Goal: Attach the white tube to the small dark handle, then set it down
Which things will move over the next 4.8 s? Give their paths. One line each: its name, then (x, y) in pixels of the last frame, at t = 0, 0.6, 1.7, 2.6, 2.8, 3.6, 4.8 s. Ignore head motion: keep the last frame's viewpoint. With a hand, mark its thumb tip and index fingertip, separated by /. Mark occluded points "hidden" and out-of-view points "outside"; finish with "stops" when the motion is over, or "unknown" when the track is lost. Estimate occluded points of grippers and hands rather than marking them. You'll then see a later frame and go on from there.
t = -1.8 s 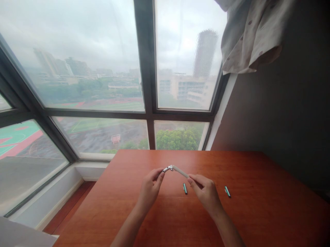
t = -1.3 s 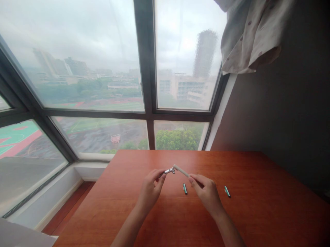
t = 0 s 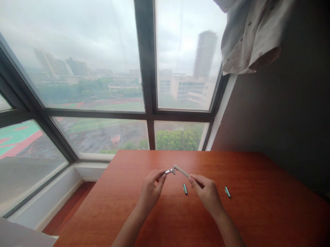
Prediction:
dark and silver razor handle: (166, 173) (164, 172) (163, 172) (168, 178) stops
left hand: (166, 176)/(169, 174) (165, 175)/(168, 172) (165, 174)/(167, 174) (170, 175)/(174, 174) (171, 176)/(175, 178) (171, 177)/(173, 176) (172, 178)/(174, 179)

